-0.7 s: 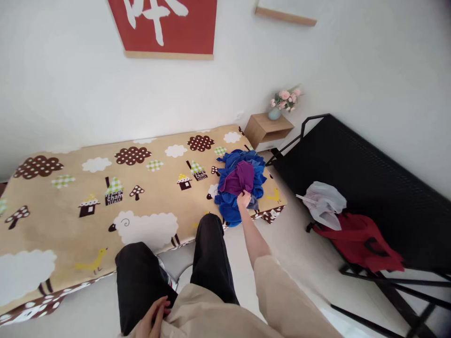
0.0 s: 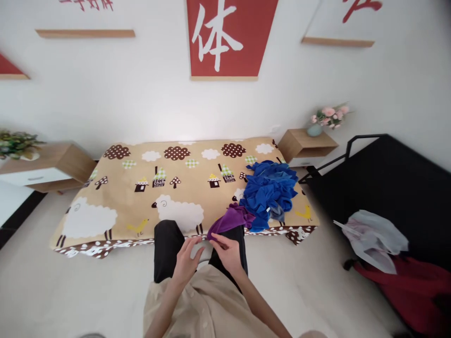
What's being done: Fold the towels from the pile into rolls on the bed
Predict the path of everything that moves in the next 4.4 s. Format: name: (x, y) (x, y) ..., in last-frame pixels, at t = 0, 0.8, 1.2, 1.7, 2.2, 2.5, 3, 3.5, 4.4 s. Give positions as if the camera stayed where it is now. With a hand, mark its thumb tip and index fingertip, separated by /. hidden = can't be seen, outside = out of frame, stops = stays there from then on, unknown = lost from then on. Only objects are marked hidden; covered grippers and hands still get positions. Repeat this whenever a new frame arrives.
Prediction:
purple towel: (230, 220) (225, 229) (208, 230) (217, 235) (206, 241) (216, 237) (216, 236) (175, 251) (179, 192)
left hand: (201, 246)/(203, 239) (190, 266)/(192, 267) (160, 249)/(160, 249) (177, 270)/(185, 266) (162, 259)/(164, 255) (184, 268)/(185, 256) (177, 267)/(177, 270) (102, 266)/(97, 267) (112, 175)/(111, 176)
right hand: (210, 242)/(209, 234) (201, 256)/(195, 254) (209, 239)/(207, 241) (175, 277)/(178, 271) (197, 251)/(196, 251) (184, 265)/(188, 267) (190, 267)/(191, 263) (244, 223)/(235, 216) (240, 169)/(240, 171)

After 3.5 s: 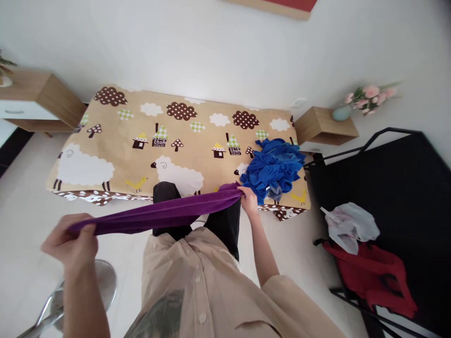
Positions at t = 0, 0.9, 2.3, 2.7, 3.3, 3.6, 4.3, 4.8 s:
purple towel: (173, 211) (179, 154) (188, 159) (188, 162) (185, 161) (185, 161) (184, 161) (193, 161)
left hand: (97, 218)/(92, 219) (101, 121)/(101, 122) (136, 175)/(141, 176) (146, 175)/(147, 177) (174, 177)/(172, 178) stops
right hand: (243, 196)/(235, 189) (252, 141)/(250, 143) (234, 177)/(232, 177) (232, 179)/(231, 179) (213, 176)/(218, 171) unknown

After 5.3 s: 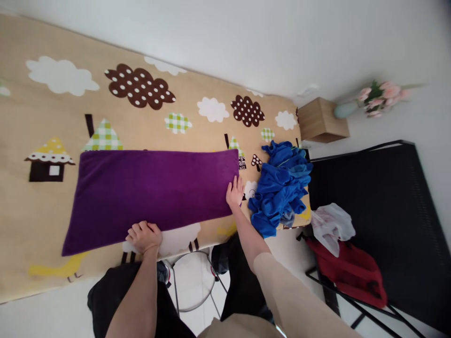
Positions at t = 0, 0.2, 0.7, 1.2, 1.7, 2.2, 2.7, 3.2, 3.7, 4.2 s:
purple towel: (159, 192) (159, 192) (159, 192) (159, 192) (159, 192) (159, 192) (159, 192) (159, 192) (172, 190) (175, 192)
left hand: (150, 224)/(148, 223) (151, 225)/(149, 223) (151, 226)/(150, 226) (158, 216)/(157, 214) (99, 160)/(85, 150) (95, 227)/(68, 220) (194, 231)/(194, 235) (186, 229)/(184, 230) (187, 224)/(184, 230) (182, 224)/(179, 234)
right hand: (231, 182)/(236, 175) (228, 190)/(233, 181) (190, 210)/(194, 197) (182, 215)/(185, 202) (182, 215)/(184, 202) (182, 214)/(185, 200) (183, 215)/(186, 200) (195, 164)/(190, 161) (178, 156)/(182, 155) (184, 150)/(182, 145)

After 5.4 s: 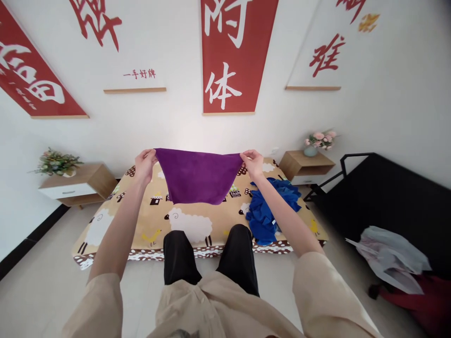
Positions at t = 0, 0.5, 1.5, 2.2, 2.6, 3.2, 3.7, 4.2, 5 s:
purple towel: (199, 176) (201, 179) (203, 195) (198, 176) (202, 206) stops
left hand: (157, 149)/(154, 151) (161, 156)/(154, 153) (176, 179)/(174, 180) (174, 182)/(173, 181) (183, 220)/(182, 220) (180, 227)/(179, 226) (188, 227)/(188, 228) stops
right hand: (240, 153)/(244, 155) (241, 153)/(245, 156) (232, 179)/(237, 178) (226, 178)/(229, 180) unknown

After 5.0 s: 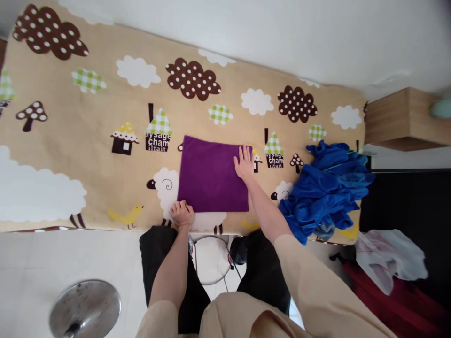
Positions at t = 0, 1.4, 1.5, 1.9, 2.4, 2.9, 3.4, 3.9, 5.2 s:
purple towel: (214, 177) (214, 177) (214, 177) (214, 177) (216, 178) (216, 182) (215, 180) (217, 188) (219, 188)
left hand: (186, 205)/(185, 203) (187, 205)/(185, 203) (186, 205)/(185, 203) (186, 216)/(193, 203) (178, 214)/(185, 208) (179, 211)/(183, 208) (182, 203)/(180, 202) (180, 207)/(180, 205) (187, 219)/(192, 207)
right hand: (235, 156)/(239, 146) (226, 207)/(224, 198) (231, 214)/(231, 204) (245, 212)/(239, 203) (250, 211)/(243, 205) (250, 214)/(245, 208) (246, 205)/(245, 202) (248, 212)/(246, 210) (241, 220)/(239, 209)

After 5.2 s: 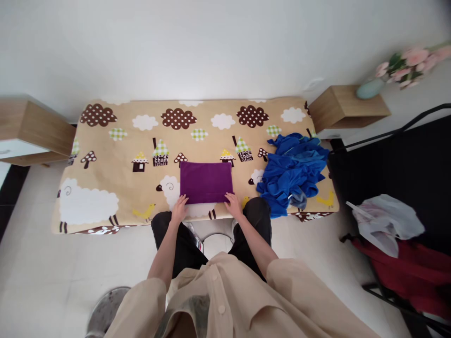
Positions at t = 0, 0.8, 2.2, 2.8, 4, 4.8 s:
purple towel: (206, 182) (207, 182) (207, 191) (208, 192) (207, 190) (207, 195)
right hand: (227, 202)/(224, 195) (231, 198)/(225, 196) (232, 198)/(232, 197) (233, 198)/(235, 196) stops

